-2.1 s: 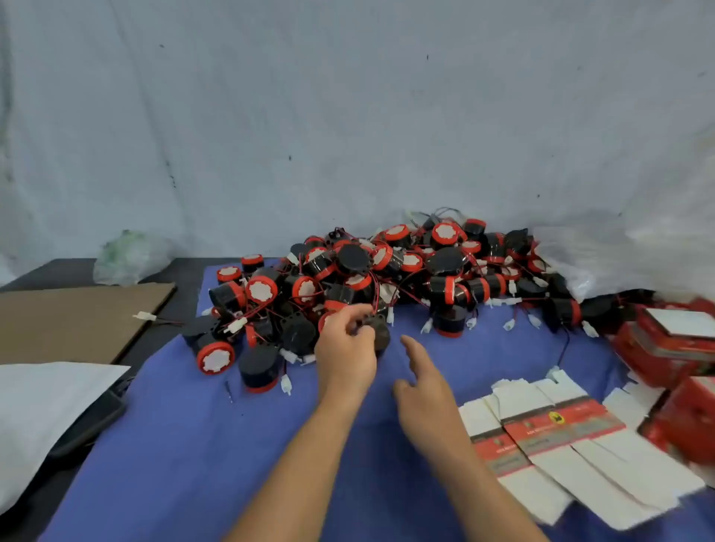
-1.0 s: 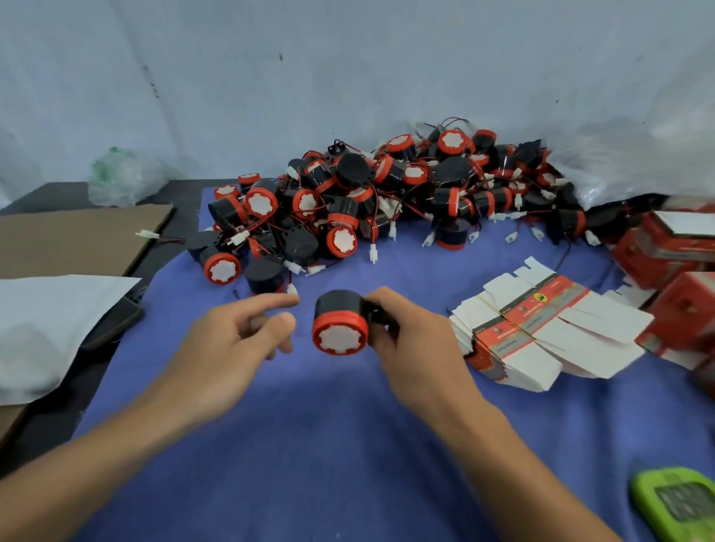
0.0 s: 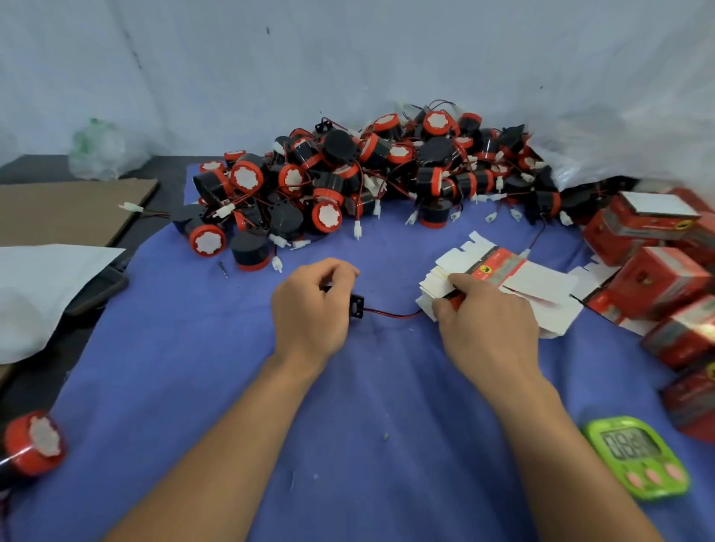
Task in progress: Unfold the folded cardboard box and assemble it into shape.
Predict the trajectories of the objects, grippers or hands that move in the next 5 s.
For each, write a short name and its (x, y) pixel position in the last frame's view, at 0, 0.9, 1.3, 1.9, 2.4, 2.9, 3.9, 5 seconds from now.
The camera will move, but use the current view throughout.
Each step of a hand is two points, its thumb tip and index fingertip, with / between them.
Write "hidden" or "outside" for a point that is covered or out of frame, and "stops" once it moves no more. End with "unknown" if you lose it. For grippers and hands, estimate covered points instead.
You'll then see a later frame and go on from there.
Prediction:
red and white cardboard box: (505, 274) (554, 277) (455, 260) (419, 270) (349, 271) (375, 282) (345, 308) (354, 325)
left hand: (342, 265)/(362, 276) (359, 302)/(369, 287) (365, 313)/(371, 318) (352, 299)/(373, 275) (309, 249)/(353, 258) (330, 294)/(355, 287) (327, 279)/(358, 248) (305, 285)/(316, 245)
right hand: (445, 292)/(451, 303) (464, 285)/(488, 259) (456, 302)/(455, 262) (422, 290)/(417, 265) (374, 301)/(357, 260) (411, 277)/(410, 243) (343, 330)/(360, 235) (362, 315)/(388, 327)

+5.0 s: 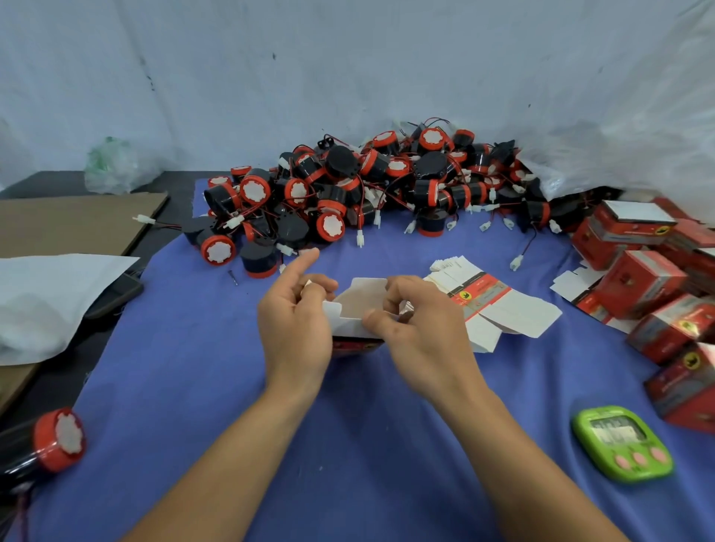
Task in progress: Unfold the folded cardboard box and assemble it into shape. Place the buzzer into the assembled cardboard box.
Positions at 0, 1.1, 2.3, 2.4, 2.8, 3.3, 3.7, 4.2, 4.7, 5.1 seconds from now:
black and red buzzer: hidden (294, 299) (294, 299) (294, 299) (294, 299) (294, 299) (294, 299) (296, 297) (297, 295) (269, 269)
red and white cardboard box: (360, 318) (367, 329) (365, 325) (363, 326) (368, 345) (370, 347) (364, 335) (379, 316) (360, 317) (356, 319)
left hand: (313, 286)/(323, 250) (366, 340)/(387, 301) (334, 279)/(366, 284) (350, 289)/(374, 287) (349, 323)/(370, 310) (362, 336)/(377, 307) (347, 305)/(360, 289) (319, 278)/(331, 256) (304, 291)/(311, 252) (292, 273)/(271, 252)
right hand: (366, 313)/(390, 323) (391, 310)/(374, 290) (386, 307)/(368, 289) (386, 305)/(368, 292) (378, 316)/(356, 301) (380, 333)/(363, 307) (377, 298)/(370, 304) (391, 316)/(369, 277) (397, 343)/(381, 321) (369, 355)/(370, 356)

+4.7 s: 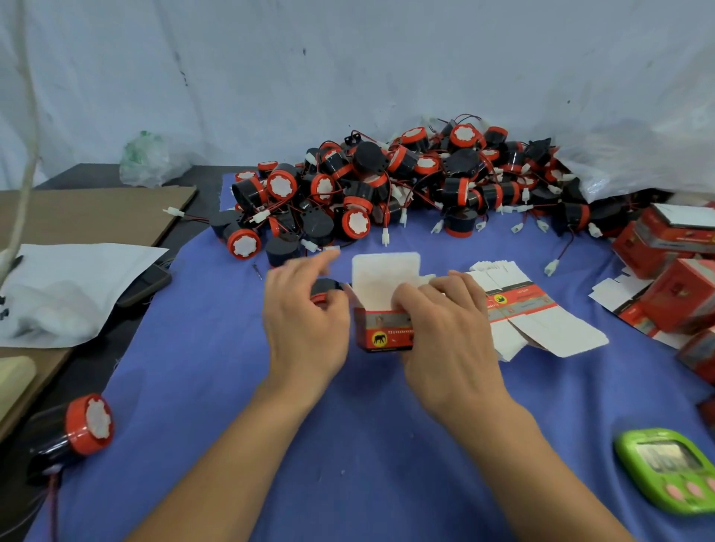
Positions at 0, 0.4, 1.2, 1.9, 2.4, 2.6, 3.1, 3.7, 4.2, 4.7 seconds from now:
black and red buzzer: (324, 293) (295, 265) (410, 309) (402, 292) (386, 308) (389, 307) (378, 323) (383, 324) stops
red and white cardboard box: (385, 318) (381, 320) (381, 314) (366, 314) (373, 341) (372, 340) (379, 331) (384, 335) (391, 334) (395, 333)
left hand: (329, 289)/(337, 250) (318, 270)/(296, 248) (432, 321)/(412, 279) (367, 292)/(353, 263) (371, 314)/(391, 287) (354, 326)/(374, 298) (371, 341)/(389, 302) (382, 319)/(383, 300) stops
right hand: (424, 347)/(409, 323) (393, 358)/(395, 359) (456, 294)/(462, 243) (367, 320)/(397, 260) (360, 315)/(390, 309) (369, 324)/(396, 305) (371, 337)/(380, 350) (390, 319)/(371, 301) (405, 313)/(408, 330) (427, 304)/(421, 291)

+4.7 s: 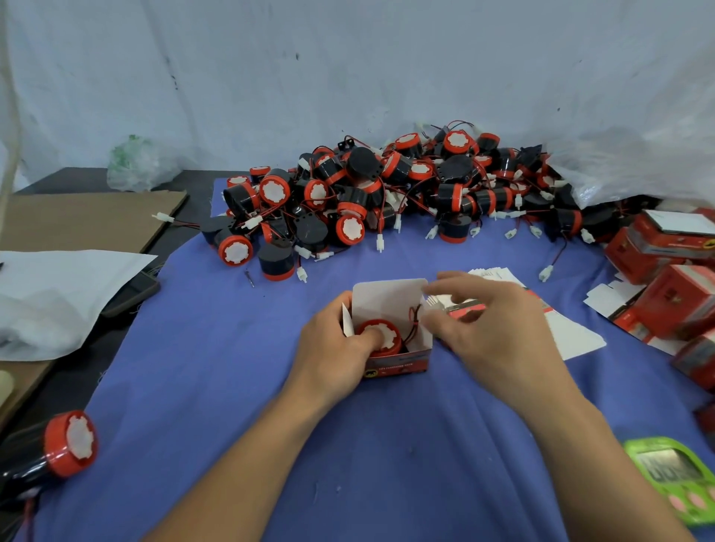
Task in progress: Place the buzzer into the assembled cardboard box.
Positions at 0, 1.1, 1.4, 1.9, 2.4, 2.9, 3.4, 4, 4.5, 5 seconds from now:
red and white cardboard box: (391, 341) (385, 342) (388, 342) (394, 341) (390, 343) (393, 347) (391, 348) (391, 348) (394, 345) (379, 350)
left hand: (379, 332)/(382, 306) (380, 332)/(380, 305) (382, 333)/(385, 307) (380, 330)/(383, 306) (383, 332)/(386, 309) (382, 335)/(389, 315) (383, 334)/(392, 313) (383, 336)/(391, 314) (383, 332)/(389, 313) (337, 291)/(339, 338)
right hand: (424, 313)/(418, 299) (413, 343)/(412, 351) (410, 324)/(412, 345) (434, 298)/(426, 301) (423, 328)/(398, 324) (429, 333)/(419, 332) (407, 314)/(413, 332) (420, 334)/(422, 340) (436, 334)/(399, 316) (409, 336)/(383, 322)

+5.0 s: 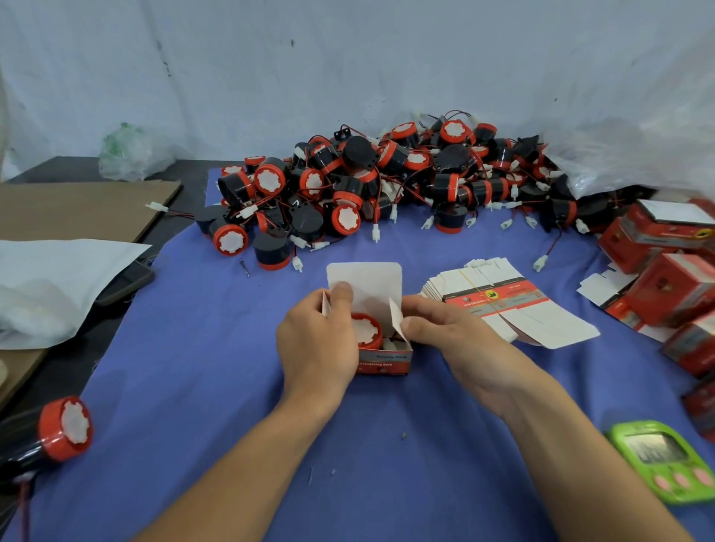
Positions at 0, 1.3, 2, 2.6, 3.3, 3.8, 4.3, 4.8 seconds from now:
red and white cardboard box: (374, 338) (385, 337) (385, 343) (391, 341) (392, 346) (387, 342) stops
left hand: (332, 279)/(334, 326) (361, 299)/(382, 285) (370, 319)/(386, 305) (378, 352)/(393, 314) (383, 343)/(397, 315) (375, 351)/(389, 329) (376, 342)/(394, 331) (388, 370)/(386, 282)
right hand: (404, 323)/(378, 310) (403, 304)/(393, 309) (396, 320)/(385, 307) (408, 378)/(388, 315) (407, 342)/(391, 313) (408, 357)/(394, 315) (414, 337)/(395, 317) (402, 387)/(390, 331)

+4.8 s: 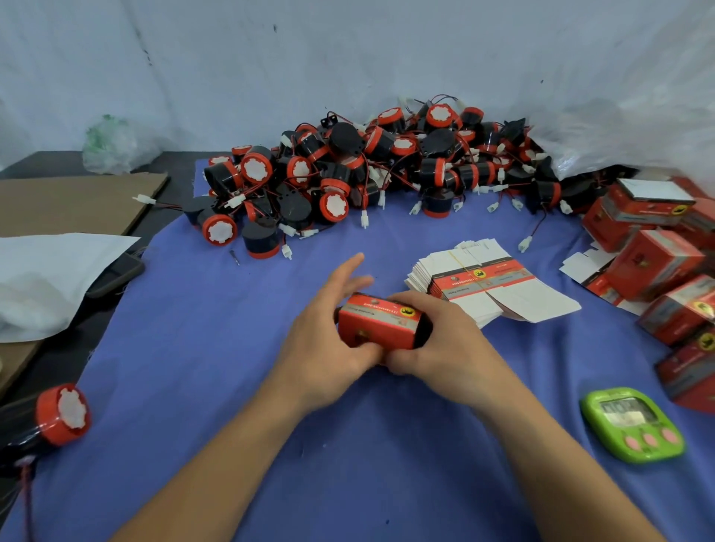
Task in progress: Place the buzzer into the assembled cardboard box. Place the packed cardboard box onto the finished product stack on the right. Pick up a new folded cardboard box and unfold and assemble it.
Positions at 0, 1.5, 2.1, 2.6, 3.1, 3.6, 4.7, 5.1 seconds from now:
red and white cardboard box: (380, 323) (553, 208) stops
red and white cardboard box: (487, 282) (497, 281) (477, 280) (480, 267) (480, 282) (479, 286) (494, 256) (509, 209)
left hand: (375, 349)/(371, 265) (521, 240)/(526, 241) (455, 268)/(455, 254) (439, 268)/(452, 260) (438, 290)/(446, 282) (441, 281)/(458, 287) (415, 274)/(415, 281) (442, 293)/(434, 302)
right hand: (390, 366)/(377, 312) (513, 302)/(513, 256) (512, 300)/(485, 286) (532, 279)/(506, 259) (513, 305)/(503, 292) (517, 288)/(539, 235) (528, 252)/(528, 246) (539, 226)/(535, 215)

